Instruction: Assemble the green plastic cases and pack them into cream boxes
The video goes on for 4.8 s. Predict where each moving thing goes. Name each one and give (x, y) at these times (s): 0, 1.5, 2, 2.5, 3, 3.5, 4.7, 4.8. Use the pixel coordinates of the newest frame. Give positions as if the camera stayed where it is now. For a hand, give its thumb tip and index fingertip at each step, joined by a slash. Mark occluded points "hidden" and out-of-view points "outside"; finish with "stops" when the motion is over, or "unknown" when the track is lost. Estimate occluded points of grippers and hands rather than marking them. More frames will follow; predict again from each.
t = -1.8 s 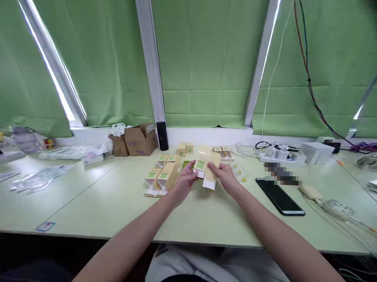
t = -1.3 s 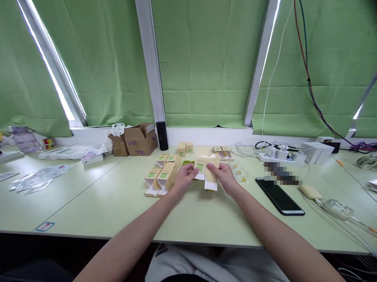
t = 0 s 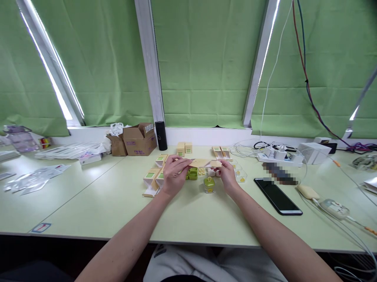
cream cardboard box: (202, 163) (200, 149) (203, 152) (206, 152) (210, 151) stops
green hinged plastic case: (209, 182) (209, 182) (209, 182) (209, 182) (209, 182) (209, 182) (197, 168) (196, 169)
clear plastic cover with yellow spot: (209, 189) (209, 189) (209, 189) (209, 189) (209, 189) (209, 189) (204, 170) (204, 170)
left hand: (191, 164)/(192, 164) (200, 145)/(198, 151) (204, 156)/(201, 152) (206, 158)/(204, 154) (206, 157)/(205, 148) (200, 159)/(204, 154) (201, 169)/(199, 164) (201, 168)/(199, 164)
right hand: (215, 159)/(214, 165) (218, 167)/(215, 174) (217, 167)/(214, 174) (216, 168)/(214, 175) (217, 167)/(214, 173) (217, 160)/(215, 166) (209, 168)/(208, 167) (206, 171)/(207, 168)

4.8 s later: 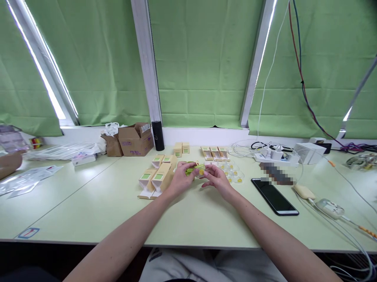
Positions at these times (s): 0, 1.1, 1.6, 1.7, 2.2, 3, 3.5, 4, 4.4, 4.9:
green hinged plastic case: (193, 170) (200, 168) (201, 168) (201, 168) (198, 169) (199, 170) (200, 173) (199, 170) (189, 165) (182, 162)
clear plastic cover with yellow spot: (201, 171) (206, 167) (206, 167) (206, 167) (203, 169) (204, 172) (204, 177) (205, 176) (202, 174) (209, 170)
left hand: (198, 169)/(196, 165) (196, 169)/(199, 167) (196, 168)/(198, 166) (196, 168)/(198, 165) (197, 168)/(197, 165) (195, 169)/(195, 171) (195, 173)/(198, 174) (193, 169)/(194, 172) (188, 161)/(184, 164) (182, 165)/(181, 163)
right hand: (203, 172)/(204, 169) (209, 166)/(203, 172) (209, 166)/(207, 168) (209, 167)/(208, 166) (204, 173)/(211, 161) (200, 180)/(205, 163) (201, 181)/(202, 165) (202, 180)/(204, 164) (203, 179)/(204, 167) (208, 174)/(208, 176)

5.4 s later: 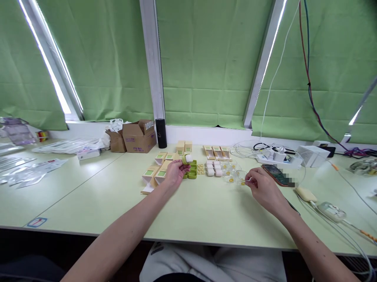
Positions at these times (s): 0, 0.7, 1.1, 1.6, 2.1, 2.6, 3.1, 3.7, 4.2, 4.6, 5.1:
green hinged plastic case: (184, 160) (185, 160) (185, 160) (188, 162) (192, 169) (194, 170) (201, 164) (202, 165) (197, 166) (195, 168) (194, 168)
white plastic insert: (188, 157) (190, 159) (189, 159) (192, 160) (197, 167) (198, 170) (207, 164) (207, 165) (203, 166) (201, 167) (200, 168)
left hand: (184, 163)/(183, 161) (185, 163)/(184, 161) (185, 163)/(184, 161) (187, 165)/(186, 164) (191, 168)/(191, 168) (193, 169)/(191, 169) (192, 161)/(188, 164) (191, 163)/(190, 160) (198, 167)/(197, 161) (200, 169)/(200, 163) (198, 170)/(201, 165)
right hand: (247, 180)/(247, 183) (252, 187)/(248, 189) (242, 172)/(240, 169) (206, 165)/(200, 157) (202, 173)/(194, 165) (201, 174)/(195, 166) (204, 164)/(206, 163) (204, 164)/(206, 163) (200, 170)/(202, 164) (202, 172)/(199, 164) (202, 172)/(199, 165)

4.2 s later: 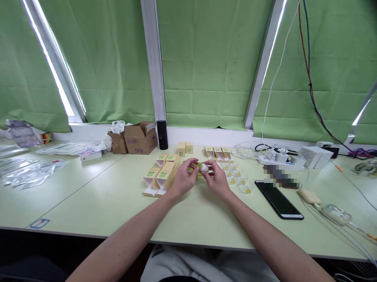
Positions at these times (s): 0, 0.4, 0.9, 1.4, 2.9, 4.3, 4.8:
green hinged plastic case: (199, 168) (196, 169) (195, 169) (195, 169) (197, 167) (192, 161) (192, 161)
white plastic insert: (204, 168) (202, 168) (201, 169) (200, 169) (206, 165) (214, 160) (214, 161)
left hand: (199, 168)/(198, 162) (201, 170)/(201, 164) (200, 171)/(202, 166) (199, 170)/(202, 167) (202, 169)/(200, 163) (195, 163)/(192, 155) (194, 163)/(191, 155)
right hand: (202, 171)/(204, 165) (203, 173)/(201, 165) (204, 174)/(200, 166) (204, 173)/(200, 167) (205, 167)/(203, 165) (211, 163)/(214, 154) (210, 165)/(215, 158)

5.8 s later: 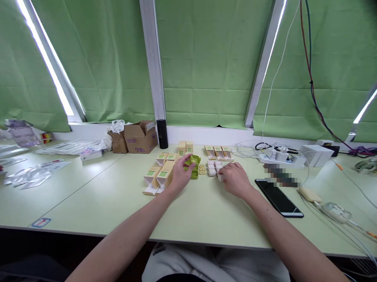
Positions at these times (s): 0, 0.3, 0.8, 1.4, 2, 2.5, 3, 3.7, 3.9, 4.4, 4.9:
green hinged plastic case: (193, 161) (193, 161) (193, 161) (198, 160) (203, 165) (203, 165) (201, 165) (201, 166) stops
left hand: (195, 163)/(192, 154) (195, 163)/(192, 154) (196, 163)/(192, 155) (199, 164)/(194, 160) (202, 167)/(199, 163) (199, 165)/(197, 160) (199, 167)/(200, 162) (199, 167)/(200, 166) (199, 167)/(199, 166) (199, 169)/(198, 170) (200, 170)/(198, 172)
right hand: (228, 180)/(221, 178) (227, 181)/(220, 178) (227, 175)/(221, 168) (198, 168)/(201, 157) (202, 171)/(203, 161) (201, 171)/(204, 161) (201, 171)/(204, 162) (201, 171)/(202, 162) (201, 171)/(202, 162) (200, 173)/(201, 164) (200, 174)/(200, 165)

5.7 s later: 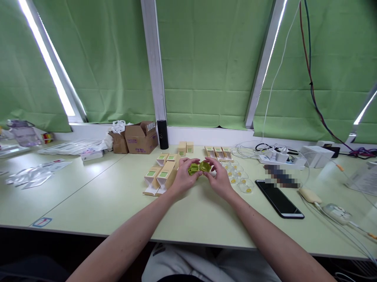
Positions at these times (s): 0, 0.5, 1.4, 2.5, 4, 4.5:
left hand: (202, 172)/(200, 162) (201, 173)/(201, 162) (202, 174)/(203, 166) (201, 173)/(204, 167) (199, 172)/(202, 165) (194, 166)/(193, 157)
right hand: (204, 171)/(204, 159) (206, 172)/(203, 163) (208, 170)/(201, 169) (209, 169)/(206, 172) stops

